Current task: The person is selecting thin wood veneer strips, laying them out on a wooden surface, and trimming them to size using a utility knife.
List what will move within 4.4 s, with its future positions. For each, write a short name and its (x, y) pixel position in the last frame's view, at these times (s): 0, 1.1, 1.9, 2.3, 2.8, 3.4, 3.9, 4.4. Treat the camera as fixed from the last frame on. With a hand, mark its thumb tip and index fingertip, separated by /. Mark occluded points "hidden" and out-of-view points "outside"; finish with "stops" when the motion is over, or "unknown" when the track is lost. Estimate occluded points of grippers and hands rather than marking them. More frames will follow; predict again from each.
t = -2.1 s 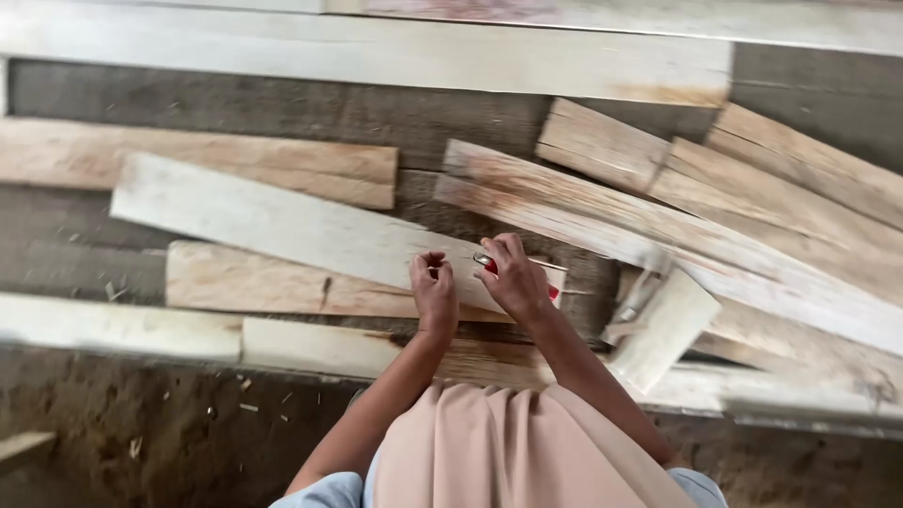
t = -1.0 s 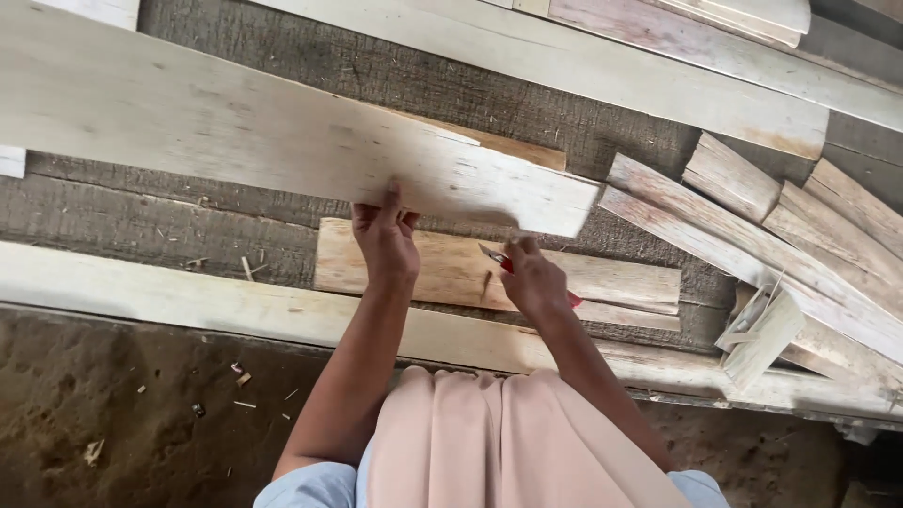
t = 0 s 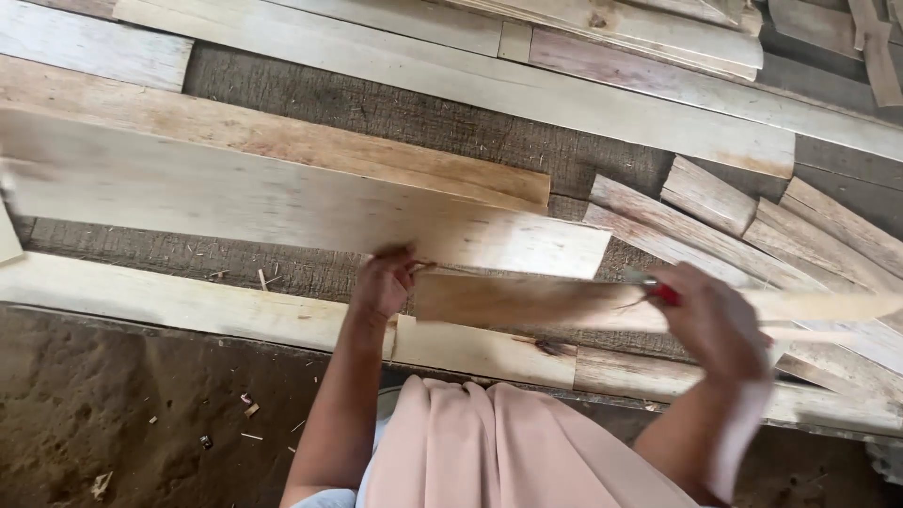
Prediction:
red utility knife: (666, 294) (506, 283) (474, 229) (479, 218) (481, 208) (487, 201) (495, 142) (386, 198)
long pale veneer strip: (303, 206) (563, 317) stops
tan veneer strip with split end: (656, 308) (415, 211) (389, 137) (386, 103) (391, 89) (391, 73) outside outside
left hand: (408, 250)/(411, 250) (366, 233)/(376, 227) (363, 169)/(378, 181) (354, 164)/(354, 143) (367, 161)/(364, 130) (360, 137)/(357, 108) (347, 133)/(355, 122) (368, 123)/(359, 128)
right hand: (654, 290)/(641, 278) (489, 292)/(492, 290) (493, 190)/(494, 205) (498, 182)/(499, 198) (496, 175)/(498, 188) (510, 166)/(508, 183) (504, 100)/(523, 87) (390, 160)/(402, 152)

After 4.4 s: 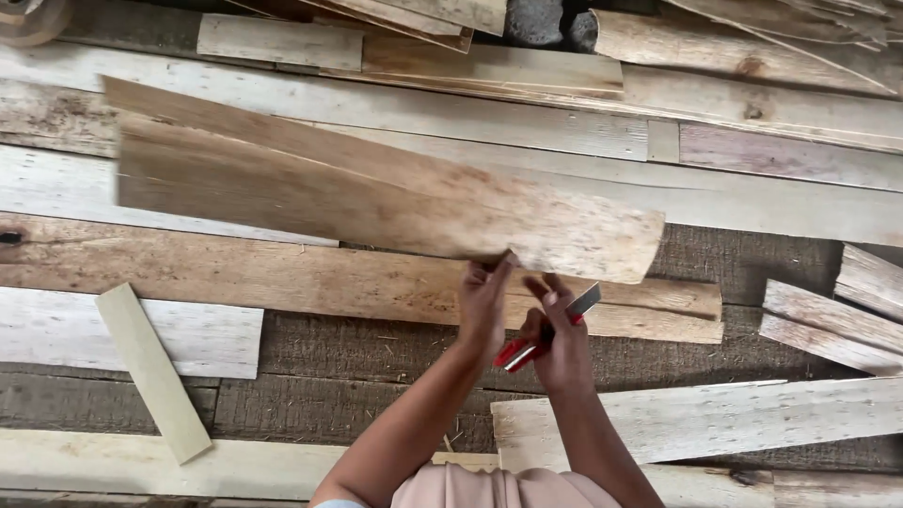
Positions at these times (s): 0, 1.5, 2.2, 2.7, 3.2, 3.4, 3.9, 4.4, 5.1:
red utility knife: (547, 329) (631, 310) (641, 305) (647, 305) (655, 314) (661, 313) (657, 312) (670, 305) (561, 420)
tan veneer strip with split end: (388, 195) (564, 253) (567, 249) (572, 251) (567, 257) (561, 254) (563, 250) (582, 232) (350, 372)
left hand: (518, 257)/(506, 261) (509, 249)/(496, 218) (514, 248)/(492, 217) (511, 245)/(490, 214) (516, 245)/(490, 213) (515, 244)/(489, 213) (517, 242)/(489, 212) (537, 297)/(530, 299) (339, 396)/(353, 384)
right hand: (549, 293)/(548, 274) (635, 276)/(637, 279) (643, 273)/(644, 276) (648, 273)/(649, 280) (649, 281)/(646, 293) (648, 276)/(646, 290) (651, 275)/(649, 282) (681, 273)/(687, 283) (543, 435)/(526, 422)

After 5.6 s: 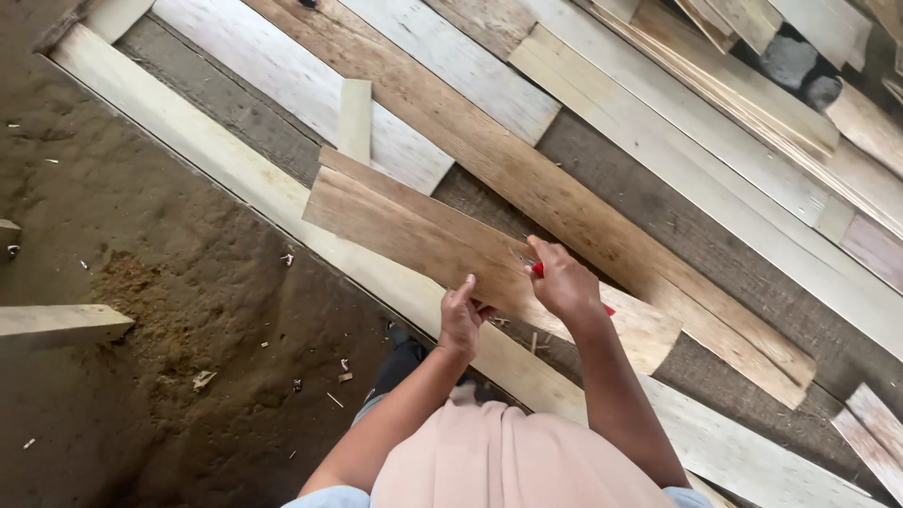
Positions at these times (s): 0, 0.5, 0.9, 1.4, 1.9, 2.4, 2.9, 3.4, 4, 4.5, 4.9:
red utility knife: (553, 278) (591, 305) (602, 289) (572, 231) (488, 210) (471, 203) (479, 209) (488, 221) (508, 239) (497, 220) (511, 231)
tan veneer strip with split end: (487, 264) (528, 301) (540, 293) (547, 280) (511, 265) stops
left hand: (470, 271)/(472, 280) (519, 323)/(517, 344) (510, 262)/(506, 230) (512, 255)/(492, 217) (511, 263)/(482, 217) (505, 256)/(478, 217) (506, 250)/(476, 214) (496, 246)/(473, 213) (501, 247)/(474, 215) (502, 254)/(482, 217) (509, 251)/(488, 210)
right hand: (532, 274)/(530, 244) (583, 320)/(579, 322) (588, 308)/(592, 305) (552, 228)/(558, 216) (484, 212)/(493, 211) (473, 211)/(482, 208) (485, 218)/(493, 218) (494, 228)/(500, 226) (513, 249)/(521, 247) (502, 230)/(509, 230) (514, 247)/(523, 242)

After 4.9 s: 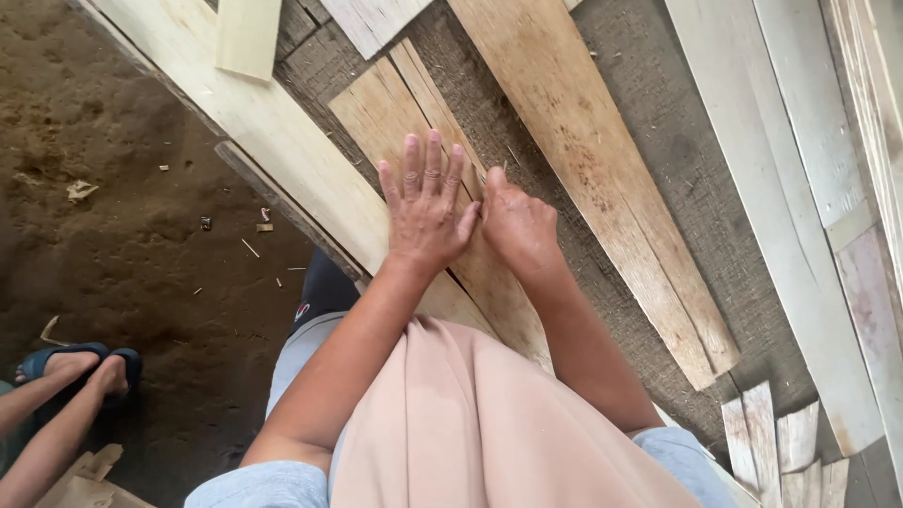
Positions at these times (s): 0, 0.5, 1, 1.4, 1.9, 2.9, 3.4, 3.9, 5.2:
red utility knife: (485, 181) (484, 189) (500, 202) (503, 206) (518, 220) (524, 242) (525, 238) (528, 249) (527, 256)
left hand: (477, 205)/(461, 146) (486, 246)/(466, 180) (491, 225)/(464, 162) (492, 246)/(485, 188) (505, 251)/(482, 185) (504, 245)/(473, 182) (519, 266)/(499, 211) (510, 254)/(486, 194) (522, 280)/(499, 214)
right hand: (484, 204)/(497, 198) (489, 204)/(496, 206) (503, 223)/(513, 220) (510, 222)/(515, 222) (519, 247)/(529, 239) (529, 259)/(533, 256) (537, 250)/(536, 248) (539, 264)/(542, 262) (534, 281)/(539, 269)

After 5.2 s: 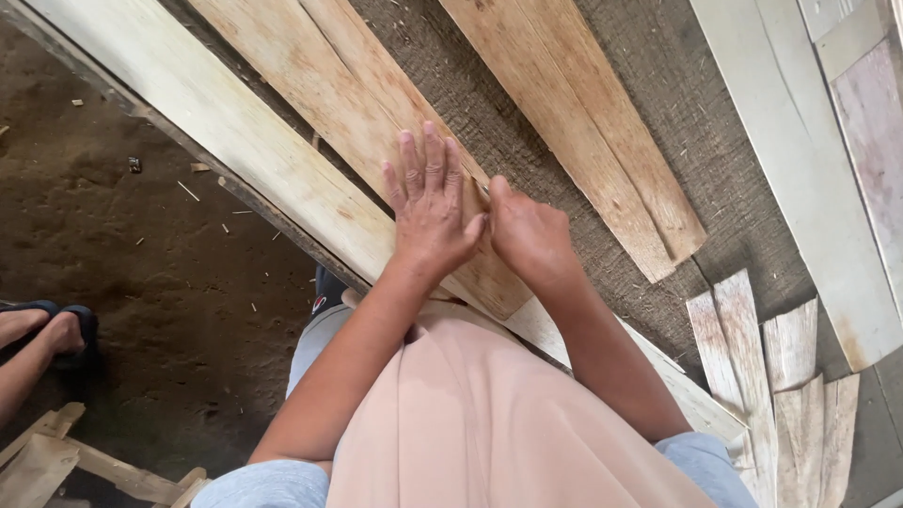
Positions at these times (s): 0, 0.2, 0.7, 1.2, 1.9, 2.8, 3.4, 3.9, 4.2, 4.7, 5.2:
red utility knife: (485, 190) (483, 188) (506, 217) (515, 228) (529, 250) (548, 271) (550, 253) (616, 294) (608, 281) (567, 230) (619, 219)
tan veneer strip with split end: (353, 93) (353, 93) (353, 93) (353, 93) (353, 93) (353, 93) (353, 93) (356, 68) (377, 82) (400, 99) outside
thin veneer sliver: hidden hidden hidden hidden hidden hidden hidden (454, 112) (399, 239) (420, 181) (420, 181)
left hand: (482, 219)/(450, 139) (478, 215)/(447, 133) (476, 212)/(443, 129) (485, 196)/(446, 131) (489, 195)/(444, 131) (490, 190)/(447, 127) (467, 185)/(437, 123) (442, 168)/(444, 113) (379, 114)/(402, 97) outside outside
right hand: (492, 219)/(499, 207) (494, 208)/(500, 204) (517, 235)/(520, 234) (527, 244)/(528, 245) (534, 267)/(547, 268) (551, 287)/(564, 290) (535, 248)/(547, 241) (587, 301)/(590, 293) (585, 279)/(592, 264) (541, 237)/(554, 226) (580, 220)/(591, 214)

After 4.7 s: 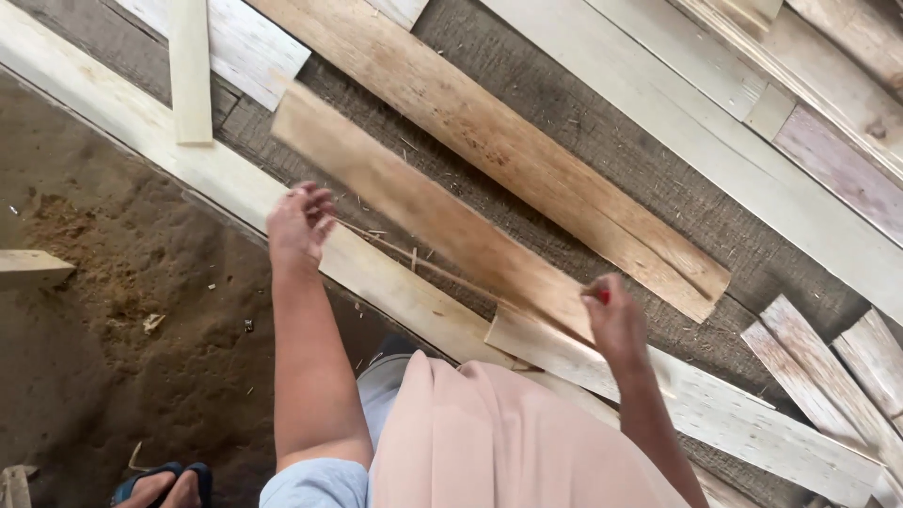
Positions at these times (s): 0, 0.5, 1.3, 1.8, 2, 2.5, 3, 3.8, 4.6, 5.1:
red utility knife: (601, 294) (639, 274) (562, 296) (578, 199) (575, 195) (571, 200) (568, 206) (659, 209) (658, 210) (695, 261)
tan veneer strip with split end: (451, 233) (453, 155) (521, 158) (591, 99) (588, 82) (576, 73) (570, 60) (564, 80) (525, 124) (551, 104)
left hand: (303, 194)/(308, 184) (426, 130)/(419, 114) (440, 116)/(450, 118) (480, 93)/(477, 91) (507, 62)/(511, 31) (516, 30)/(511, 0) (512, 28)/outside (519, 57)/(527, 18) (516, 57)/(506, 32) (513, 66)/(506, 37)
right hand: (582, 304)/(589, 292) (609, 283)/(616, 276) (577, 253)/(575, 261) (621, 162)/(609, 180) (618, 162)/(601, 180) (613, 170)/(606, 175) (605, 168)/(599, 173) (646, 201)/(666, 187) (651, 201)/(665, 186) (672, 250)/(694, 256)

